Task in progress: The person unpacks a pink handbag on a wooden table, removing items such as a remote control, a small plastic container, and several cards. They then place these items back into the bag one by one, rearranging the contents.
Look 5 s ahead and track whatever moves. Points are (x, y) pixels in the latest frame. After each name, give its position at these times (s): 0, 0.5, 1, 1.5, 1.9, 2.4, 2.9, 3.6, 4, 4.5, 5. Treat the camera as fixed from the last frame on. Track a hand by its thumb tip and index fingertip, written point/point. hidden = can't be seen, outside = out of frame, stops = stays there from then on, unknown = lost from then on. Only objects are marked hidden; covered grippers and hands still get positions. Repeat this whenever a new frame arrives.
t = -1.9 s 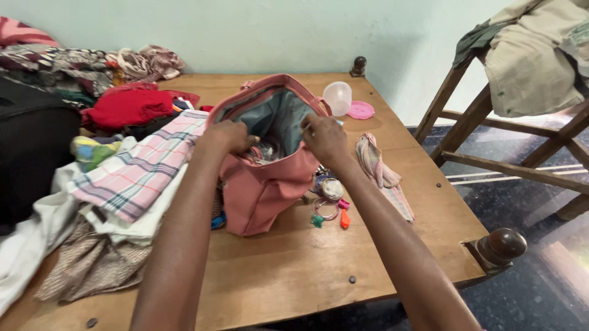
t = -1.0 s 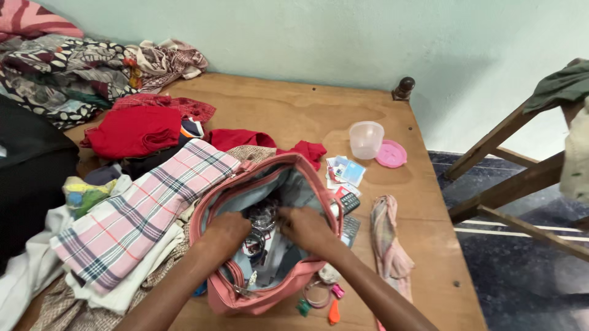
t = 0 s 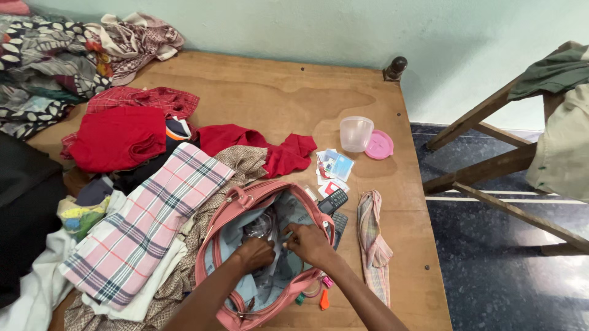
bangle stack with white stuffing: (323, 267) (323, 267) (323, 267) (323, 267) (324, 265) (329, 270) (333, 273) (340, 272) (338, 273) (340, 265) (348, 219)
left hand: (262, 255)/(263, 255) (285, 239)/(286, 235) (336, 300)/(328, 284) (311, 273)/(304, 256) (313, 263)/(303, 247) (316, 265)/(311, 259) (318, 268)/(317, 265) (330, 271)/(321, 261) (326, 271)/(320, 262) (329, 265)/(327, 258) (339, 221)/(339, 213)
right hand: (286, 245)/(285, 233) (328, 210)/(324, 206) (363, 261)/(361, 257) (350, 257)/(345, 253) (327, 259)/(325, 250) (330, 266)/(326, 251) (333, 263)/(329, 257) (343, 260)/(335, 260) (341, 269)/(335, 262) (347, 250)/(343, 251) (354, 171)/(358, 158)

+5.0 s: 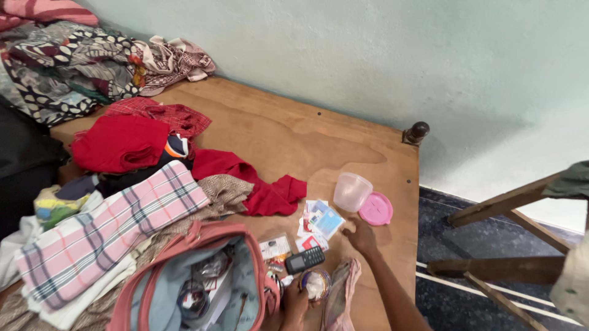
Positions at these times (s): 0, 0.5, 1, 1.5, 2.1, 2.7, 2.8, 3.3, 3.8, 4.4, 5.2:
pink handbag: (195, 280) (195, 280) (195, 280) (195, 280) (195, 280) (195, 280) (195, 280) (195, 280) (195, 280) (192, 300) (194, 297)
bangle stack with white stuffing: (315, 284) (309, 278) (294, 276) outside outside outside outside (203, 294) (199, 285) (189, 301) (189, 301)
clear plastic container: (352, 191) (345, 196) (322, 263) outside outside outside stops
left hand: (309, 283)/(312, 273) (308, 271)/(310, 263) (291, 285)/(289, 275) outside outside outside outside (196, 289)/(199, 279) (202, 291)/(207, 278) (217, 309)/(222, 301) outside
right hand: (340, 229)/(348, 216) (345, 204)/(355, 182) (333, 295)/(328, 290) outside outside outside outside/(229, 320) (201, 290)/(206, 276) (197, 287)/(207, 268) (252, 282)/(250, 275) outside

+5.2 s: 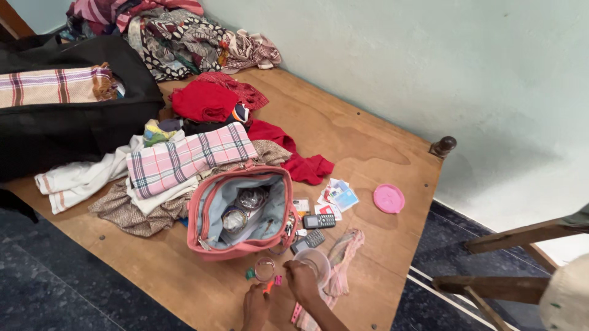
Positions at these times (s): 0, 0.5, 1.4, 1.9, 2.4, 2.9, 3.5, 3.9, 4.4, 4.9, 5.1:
thin pink bangles: (265, 269) hidden hidden hidden (268, 264) (290, 262) (299, 242) (299, 231) (287, 233) (309, 233) (309, 236)
dark gold bangles: hidden hidden hidden (296, 251) (303, 252) (324, 246) (316, 246) (304, 231) (290, 231) (313, 232) (313, 235)
left hand: (266, 291)/(267, 283) (267, 272)/(267, 259) (272, 267)/(271, 258) (268, 266)/(267, 260) (266, 265)/(262, 262) (286, 256)/(287, 259) (300, 247)/(301, 238) (293, 225)/(294, 218) (286, 215)/(291, 220) (310, 234)/(315, 237) (310, 233)/(317, 238)
right hand: (288, 269)/(285, 266) (273, 250)/(275, 235) (281, 229)/(287, 226) (297, 250)/(301, 250) (308, 255)/(310, 252) (325, 250)/(326, 252) (319, 237)/(315, 246) (299, 241)/(302, 245) (288, 241)/(289, 235) (299, 260)/(304, 214) (304, 257)/(304, 218)

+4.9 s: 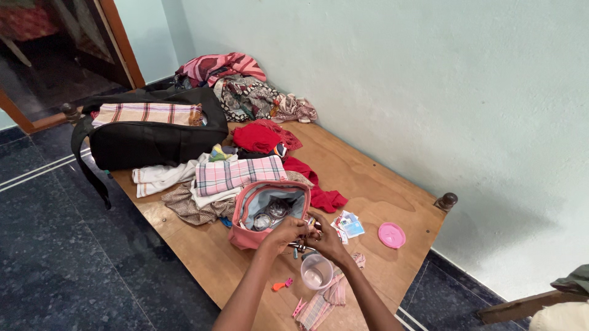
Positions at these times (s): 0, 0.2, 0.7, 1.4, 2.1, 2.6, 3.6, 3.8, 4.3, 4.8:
thin pink bangles: (311, 226) (311, 226) (306, 239) (291, 221) hidden hidden hidden hidden hidden hidden
dark gold bangles: (314, 226) (313, 226) (308, 238) (292, 221) hidden hidden hidden hidden hidden hidden
left hand: (312, 227)/(315, 232) (311, 223)/(316, 230) (306, 239)/(311, 242) (258, 219)/(259, 215) (249, 224)/(247, 206) (249, 220)/(245, 204) (245, 225)/(245, 208) (243, 224)/(242, 208) (279, 245)/(286, 238) (268, 250)/(280, 240)
right hand: (300, 243)/(309, 211) (304, 241)/(309, 213) (298, 255)/(302, 227) (283, 230)/(293, 212) (264, 227)/(269, 212) (261, 226)/(267, 208) (295, 218)/(296, 215) (303, 226)/(305, 223) (318, 246)/(320, 244) (318, 252)/(319, 250)

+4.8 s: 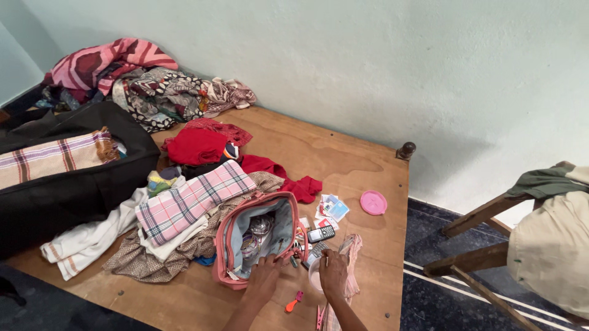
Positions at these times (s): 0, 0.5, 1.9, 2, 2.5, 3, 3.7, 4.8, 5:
pink handbag: (258, 239) (252, 240) (238, 223) (240, 221) (261, 228) stops
clear plastic container: (321, 275) (322, 274) (334, 256) stops
black keypad phone: (321, 234) (321, 234) (321, 234) (321, 234) (321, 234) (324, 228) (332, 227) (328, 225) (320, 227)
left hand: (271, 275)/(279, 259) (266, 272)/(267, 261) (217, 247)/(211, 245) (221, 246)/(214, 243) (275, 268)/(269, 255) (301, 273)/(292, 260) (297, 251)/(295, 245) (322, 242)/(320, 236) (312, 243)/(309, 234)
right hand: (324, 256)/(324, 252) (337, 262)/(337, 258) (280, 269)/(273, 259) (288, 259)/(280, 247) (306, 257)/(299, 245) (321, 258)/(314, 249) (335, 242)/(331, 233) (328, 234)/(322, 235) (323, 235)/(316, 237)

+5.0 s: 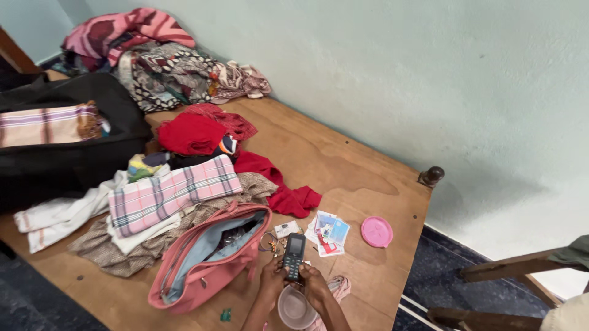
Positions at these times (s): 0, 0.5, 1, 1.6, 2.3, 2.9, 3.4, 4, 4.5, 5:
pink handbag: (212, 257) (212, 257) (212, 257) (212, 257) (221, 245) (216, 243) (230, 253) (235, 250) (234, 252) (240, 250)
black keypad phone: (294, 257) (265, 274) (247, 281) (238, 269) (218, 257) (216, 239) (233, 222) (257, 216) (258, 217) (262, 219)
left hand: (287, 268)/(288, 257) (259, 281)/(261, 270) (236, 282)/(242, 275) (217, 274)/(225, 271) (211, 267)/(213, 259) (205, 250)/(198, 233) (220, 241)/(222, 239) (242, 221)/(249, 214) (244, 232)/(248, 228) (243, 228)/(245, 222)
right hand: (301, 263)/(292, 264) (264, 273)/(261, 271) (252, 273)/(252, 265) (244, 263)/(246, 253) (223, 251)/(226, 245) (228, 229)/(227, 228) (238, 214)/(243, 209) (259, 208)/(268, 205) (261, 210)/(265, 208) (265, 213)/(272, 211)

